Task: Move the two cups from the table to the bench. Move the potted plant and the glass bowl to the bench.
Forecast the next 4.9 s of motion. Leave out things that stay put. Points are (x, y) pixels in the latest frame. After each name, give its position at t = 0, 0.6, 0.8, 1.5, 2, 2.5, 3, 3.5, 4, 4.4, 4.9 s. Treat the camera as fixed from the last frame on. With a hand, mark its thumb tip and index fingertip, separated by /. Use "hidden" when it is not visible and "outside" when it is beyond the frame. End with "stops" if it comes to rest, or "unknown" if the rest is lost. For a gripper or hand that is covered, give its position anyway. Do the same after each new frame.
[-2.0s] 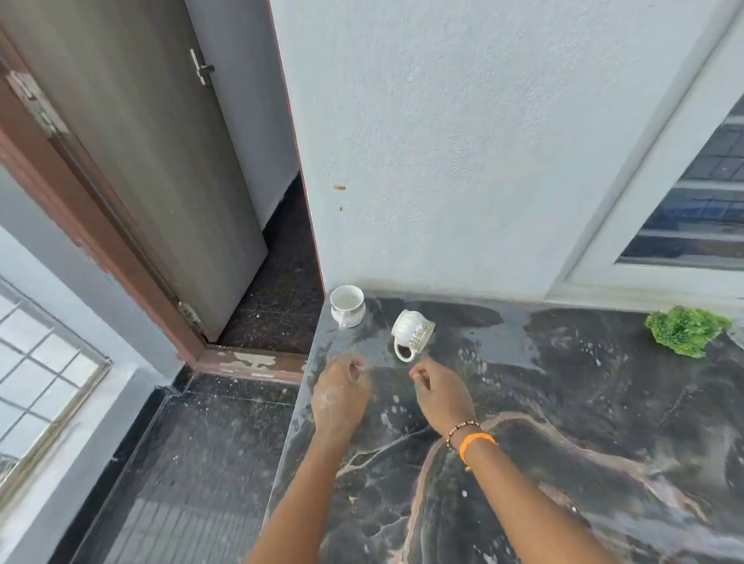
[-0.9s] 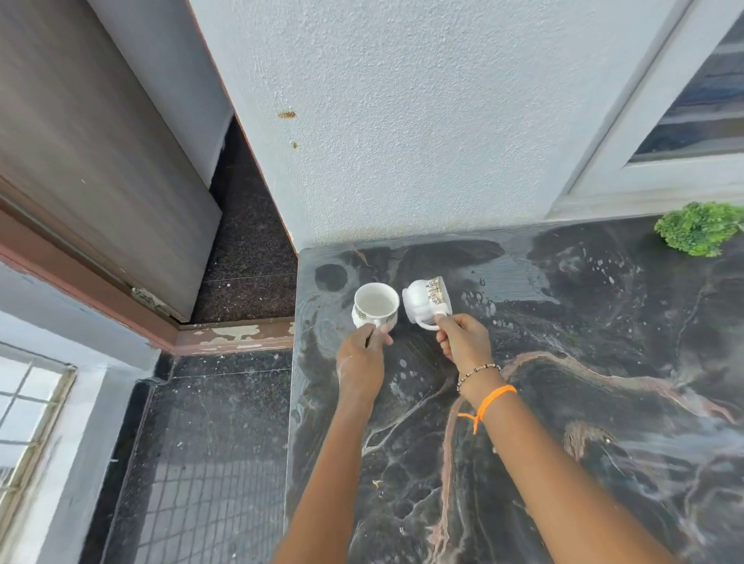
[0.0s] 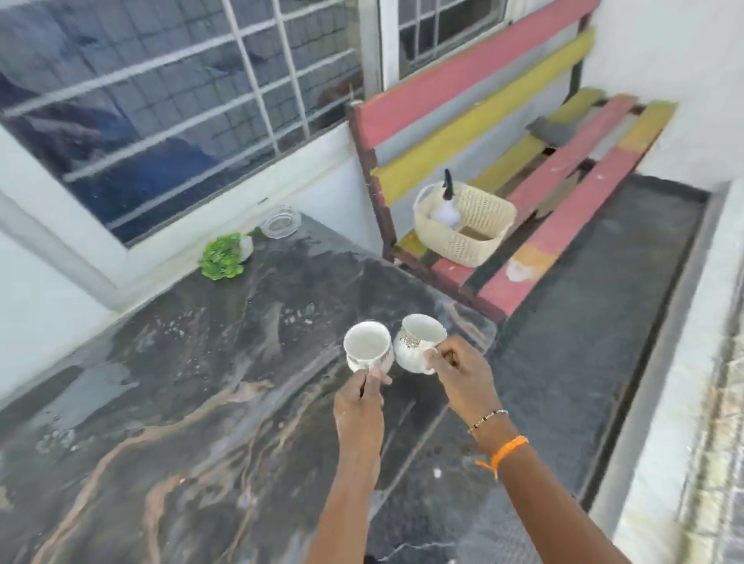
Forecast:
white ceramic cup: (369, 348) (522, 263) (525, 264) (506, 272) stops
white ceramic cup: (420, 343) (557, 267) (555, 263) (520, 260) stops
small green potted plant: (227, 255) (227, 255) (227, 255) (227, 255) (227, 255) (227, 255) (227, 255) (226, 254) (230, 246) (301, 234) (466, 221)
clear glass bowl: (280, 222) (280, 222) (280, 222) (280, 222) (280, 222) (280, 222) (280, 222) (282, 220) (285, 227) (354, 223) (513, 238)
left hand: (376, 366)/(390, 390) (523, 276)/(532, 288) (525, 276)/(534, 287) (509, 287)/(520, 292) (514, 286)/(512, 285) (467, 262)/(466, 254) (306, 267)/(296, 274) (246, 236)/(250, 254) (249, 235)/(258, 248) (323, 234)/(315, 248) (483, 236)/(467, 239)
right hand: (427, 352)/(435, 362) (557, 278)/(571, 284) (556, 274)/(568, 277) (529, 273)/(532, 274) (531, 269)/(532, 271) (463, 248)/(463, 251) (338, 243)/(330, 246) (289, 226)/(287, 228) (297, 217)/(306, 212) (368, 215)/(375, 215) (529, 235)/(534, 228)

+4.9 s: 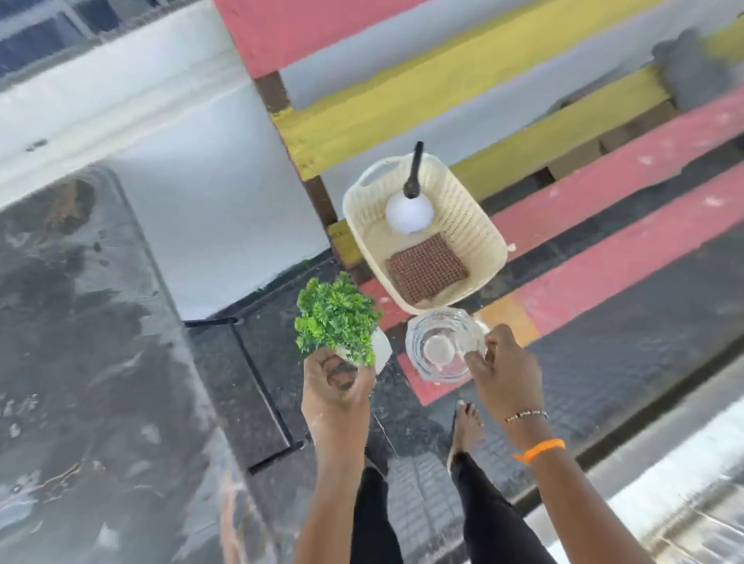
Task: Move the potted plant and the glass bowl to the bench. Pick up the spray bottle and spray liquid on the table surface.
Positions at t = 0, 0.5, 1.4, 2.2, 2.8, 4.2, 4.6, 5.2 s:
small green potted plant: (342, 322) (523, 304) (529, 306) (531, 304) (531, 304) (531, 304) hidden hidden
clear glass bowl: (444, 345) (561, 321) (547, 302) (558, 299) (558, 299) (558, 299) hidden hidden
white spray bottle with black trigger: (410, 206) (410, 206) (410, 206) (410, 206) (410, 206) (279, 531) outside outside
left hand: (365, 358)/(338, 349) (533, 341)/(528, 327) (524, 329)/(507, 304) (505, 333)/(502, 314) (435, 293)/(437, 281) outside outside outside
right hand: (472, 354)/(486, 346) (586, 330)/(595, 327) (570, 311)/(569, 301) (554, 331)/(548, 330) (438, 228)/(431, 220) (206, 536)/(182, 519) outside outside

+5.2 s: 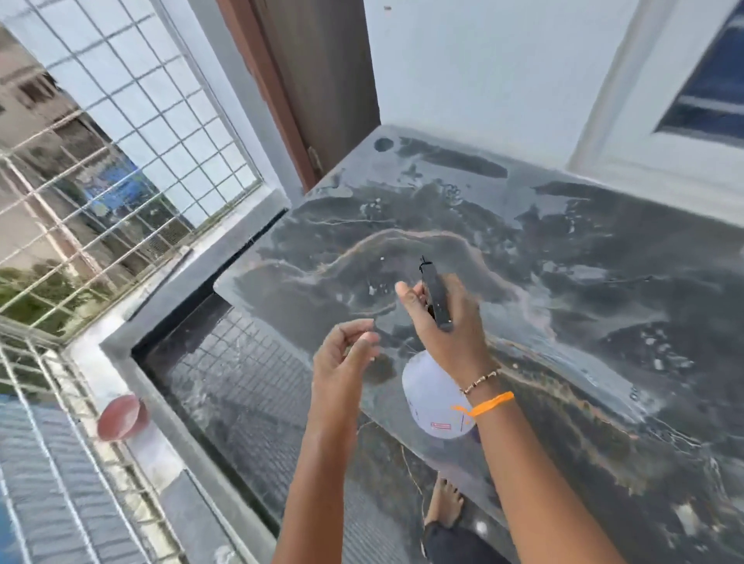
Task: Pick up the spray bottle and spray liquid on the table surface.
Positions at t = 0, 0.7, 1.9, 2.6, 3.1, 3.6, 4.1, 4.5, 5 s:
white spray bottle with black trigger: (437, 378) (379, 255) (469, 292) (609, 391) (542, 402) (327, 396) (357, 447) (395, 477) outside
left hand: (372, 336)/(380, 324) (339, 210)/(340, 202) (412, 250)/(423, 241) (518, 358)/(525, 287) (499, 348)/(489, 286) (304, 345)/(290, 295) (354, 385)/(372, 320) (373, 405)/(393, 341) (525, 559)/(574, 490)
right hand: (399, 281)/(415, 303) (376, 175)/(370, 181) (513, 222)/(502, 221) (698, 348)/(696, 348) (605, 325)/(601, 324) (327, 309)/(322, 314) (383, 355)/(373, 359) (452, 401)/(441, 403) outside

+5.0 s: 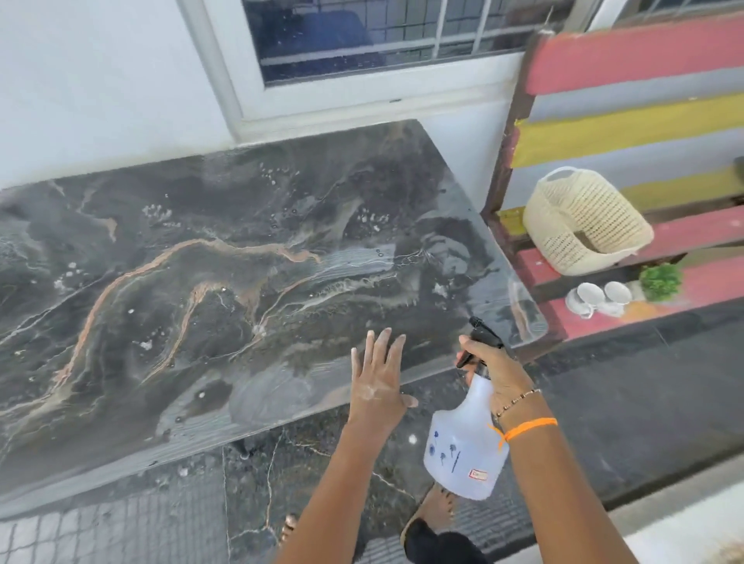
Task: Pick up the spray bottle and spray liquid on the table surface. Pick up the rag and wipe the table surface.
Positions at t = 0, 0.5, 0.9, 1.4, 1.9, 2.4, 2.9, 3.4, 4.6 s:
white spray bottle with black trigger: (468, 434) (563, 409) (648, 310) (637, 221) (581, 197) (561, 208) (561, 208) (561, 208) hidden
red checkered rag: (586, 241) (586, 241) (586, 241) (586, 241) (586, 241) (586, 241) (580, 235) (610, 183) (266, 407)
left hand: (413, 393)/(400, 329) (534, 353)/(522, 309) (633, 278)/(634, 266) (626, 203)/(628, 198) (613, 209)/(607, 207) (601, 213)/(595, 211) (606, 223)/(593, 217) (614, 210)/(583, 201) (224, 419)/(233, 402)
right hand: (458, 338)/(458, 354) (560, 316)/(558, 323) (663, 240)/(659, 266) (645, 192)/(649, 190) (598, 191)/(590, 180) (590, 210)/(580, 199) (578, 238)/(582, 238) (585, 193)/(584, 191) (247, 398)/(229, 400)

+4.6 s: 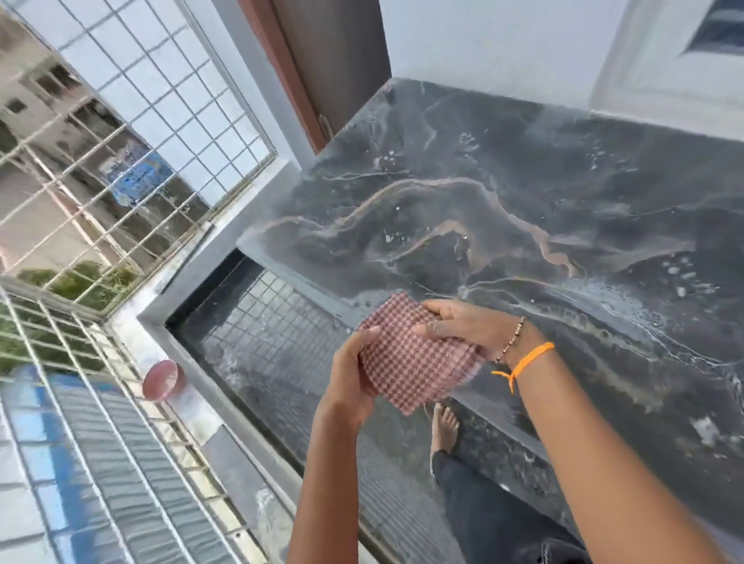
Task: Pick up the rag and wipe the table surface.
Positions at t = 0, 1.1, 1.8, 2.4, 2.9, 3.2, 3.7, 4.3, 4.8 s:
red checkered rag: (415, 352) (384, 159) (394, 123) (373, 103) (373, 112) (391, 86) (479, 102) (431, 96) (453, 119)
left hand: (385, 332)/(400, 326) (294, 164)/(301, 161) (316, 169)/(318, 147) (332, 154)/(331, 129) (329, 148)/(339, 125) (336, 148)/(340, 125) (378, 163)/(372, 135) (376, 163)/(377, 137) (369, 179)/(370, 153)
right hand: (410, 332)/(399, 321) (385, 170)/(410, 150) (393, 138)/(407, 117) (363, 115)/(369, 98) (365, 130)/(381, 105) (376, 92)/(384, 75) (478, 110)/(495, 92) (416, 100)/(434, 82) (441, 139)/(454, 114)

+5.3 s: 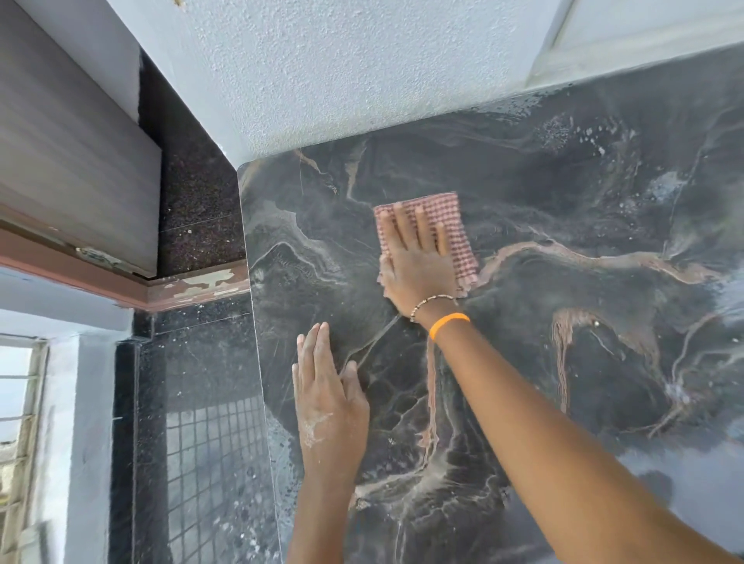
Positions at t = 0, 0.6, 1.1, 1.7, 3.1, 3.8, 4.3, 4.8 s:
red checkered rag: (425, 243) (508, 264) (478, 317) (534, 301) (698, 228) (661, 143) (483, 133) (679, 99)
left hand: (347, 360)/(324, 322) (432, 428)/(371, 358) (438, 436)/(354, 367) (531, 397)/(457, 337) (586, 288)/(530, 238) (568, 263)/(506, 215) (560, 264)/(502, 216) (607, 273)/(536, 209)
right hand: (386, 257)/(387, 213) (473, 280)/(466, 237) (435, 321)/(440, 273) (512, 341)/(480, 302) (646, 231)/(658, 186) (619, 146)/(629, 109) (458, 149)/(444, 116) (644, 102)/(645, 69)

